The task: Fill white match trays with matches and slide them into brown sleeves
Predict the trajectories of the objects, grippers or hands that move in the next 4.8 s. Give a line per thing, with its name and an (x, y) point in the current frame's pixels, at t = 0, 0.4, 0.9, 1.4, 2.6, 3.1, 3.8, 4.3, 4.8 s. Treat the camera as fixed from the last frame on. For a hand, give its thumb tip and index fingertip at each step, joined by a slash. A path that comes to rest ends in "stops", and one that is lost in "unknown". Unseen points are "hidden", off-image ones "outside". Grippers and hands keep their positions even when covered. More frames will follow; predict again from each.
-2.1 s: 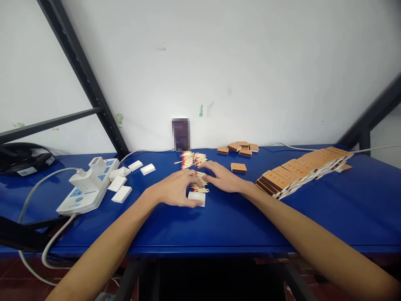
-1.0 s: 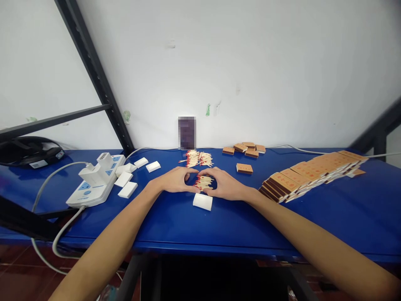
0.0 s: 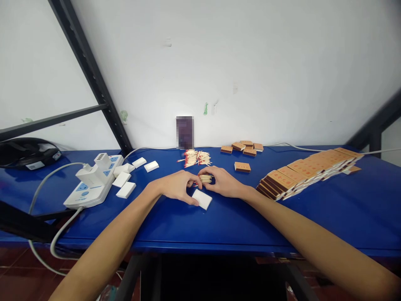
left hand: (200, 206)/(200, 193) (206, 200)/(198, 197) (207, 188)/(206, 185) (195, 174)/(196, 171) (200, 180)/(199, 179) (200, 179)/(197, 180) (206, 204)/(202, 191) (200, 181)/(199, 177) (201, 178)/(198, 180)

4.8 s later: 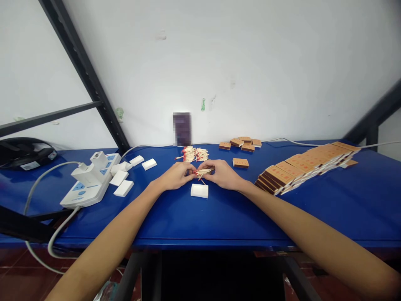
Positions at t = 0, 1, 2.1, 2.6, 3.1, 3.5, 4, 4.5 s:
bunch of red-tipped matches: (202, 173) (202, 185) stops
left hand: (199, 175)/(197, 177) (194, 190)/(198, 187) (204, 199)/(197, 190) (203, 195)/(198, 188) (201, 199)/(199, 189) (202, 198)/(200, 187) (200, 197)/(199, 188) (203, 191)/(198, 186)
right hand: (200, 175)/(198, 173) (203, 189)/(198, 184) (203, 190)/(197, 192) (208, 193)/(198, 182) (206, 196)/(203, 190) (207, 197)/(202, 191) (208, 192)/(204, 188) (211, 192)/(200, 186)

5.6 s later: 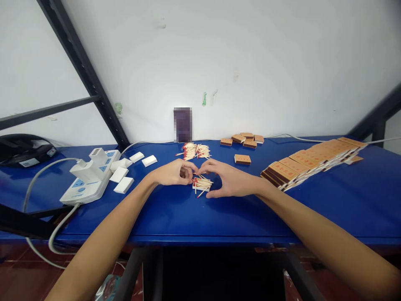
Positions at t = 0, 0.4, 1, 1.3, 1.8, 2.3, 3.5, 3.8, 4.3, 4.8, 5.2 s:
white match tray: (201, 187) (200, 178) (202, 175) (200, 174) (188, 160) (200, 190) (201, 198) stops
bunch of red-tipped matches: (202, 183) (203, 174) (210, 176) (205, 175) (205, 175) (205, 175) (200, 175) stops
left hand: (193, 184)/(200, 178) (193, 175)/(199, 171) (202, 186)/(202, 167) (200, 181)/(201, 170) (188, 156)/(193, 157) (206, 182)/(197, 191) (192, 173)/(193, 174) (194, 172)/(194, 173) (190, 181)/(188, 177) (196, 188)/(191, 187) (196, 183)/(193, 181)
right hand: (208, 196)/(196, 177) (203, 183)/(201, 173) (202, 167)/(202, 164) (203, 164)/(203, 164) (206, 166)/(205, 165) (207, 189)/(199, 164) (210, 184)/(214, 186) (201, 181)/(204, 182) (198, 177)/(196, 175) (197, 177)/(196, 178) (208, 176)/(208, 178)

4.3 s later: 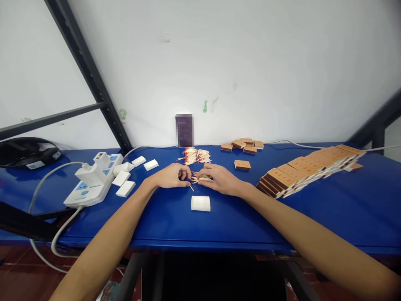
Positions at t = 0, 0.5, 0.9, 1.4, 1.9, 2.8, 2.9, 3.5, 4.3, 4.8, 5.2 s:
left hand: (191, 186)/(189, 182) (196, 192)/(192, 192) (196, 187)/(194, 186) (194, 189)/(195, 191) (200, 196)/(197, 193) (193, 183)/(195, 182) (193, 183)/(196, 182) (192, 182)/(196, 183) (207, 185)/(207, 186) (191, 166)/(190, 172) (194, 176)/(192, 179)
right hand: (199, 182)/(197, 180) (198, 182)/(197, 182) (209, 181)/(208, 183) (210, 183)/(211, 185) (210, 182)/(210, 184) (205, 183)/(204, 186) (203, 183)/(203, 184) (202, 182)/(201, 184) (209, 187)/(212, 191) (206, 187)/(203, 190) (209, 184)/(208, 187)

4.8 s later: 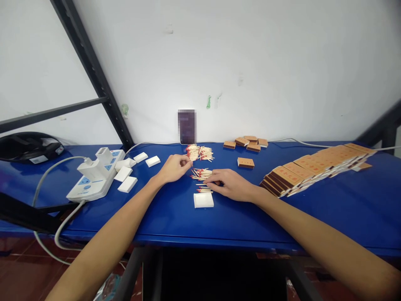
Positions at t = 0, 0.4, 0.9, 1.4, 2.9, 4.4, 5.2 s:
left hand: (193, 163)/(192, 169) (196, 173)/(194, 176) (195, 182)/(199, 183) (191, 180)/(193, 180) (191, 179)/(189, 180) (199, 178)/(199, 181) (207, 206)/(200, 198)
right hand: (209, 184)/(205, 187) (211, 181)/(210, 185) (213, 178)/(213, 181) (214, 178)/(207, 179) (208, 181)/(202, 183) (207, 179)/(202, 183) (216, 178)/(209, 178)

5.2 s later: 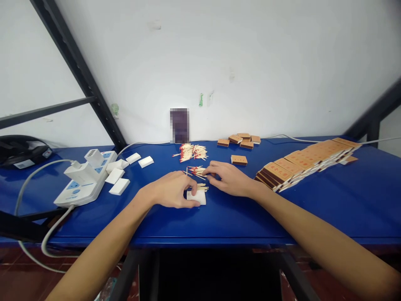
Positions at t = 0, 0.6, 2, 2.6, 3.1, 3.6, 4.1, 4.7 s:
white match tray: (197, 197) (201, 207) stops
bunch of red-tipped matches: (197, 172) (197, 172) (197, 181) stops
left hand: (199, 205)/(193, 198) (189, 163)/(188, 165) (191, 188)/(189, 184) (198, 187)/(194, 187) (199, 186)/(194, 187) (196, 181)/(195, 186) stops
right hand: (209, 177)/(202, 178) (204, 178)/(206, 178) (206, 186)/(209, 187) (202, 189)/(211, 187) (201, 187)/(211, 187) (202, 187)/(210, 187) (201, 184)/(207, 185) (200, 184)/(207, 185)

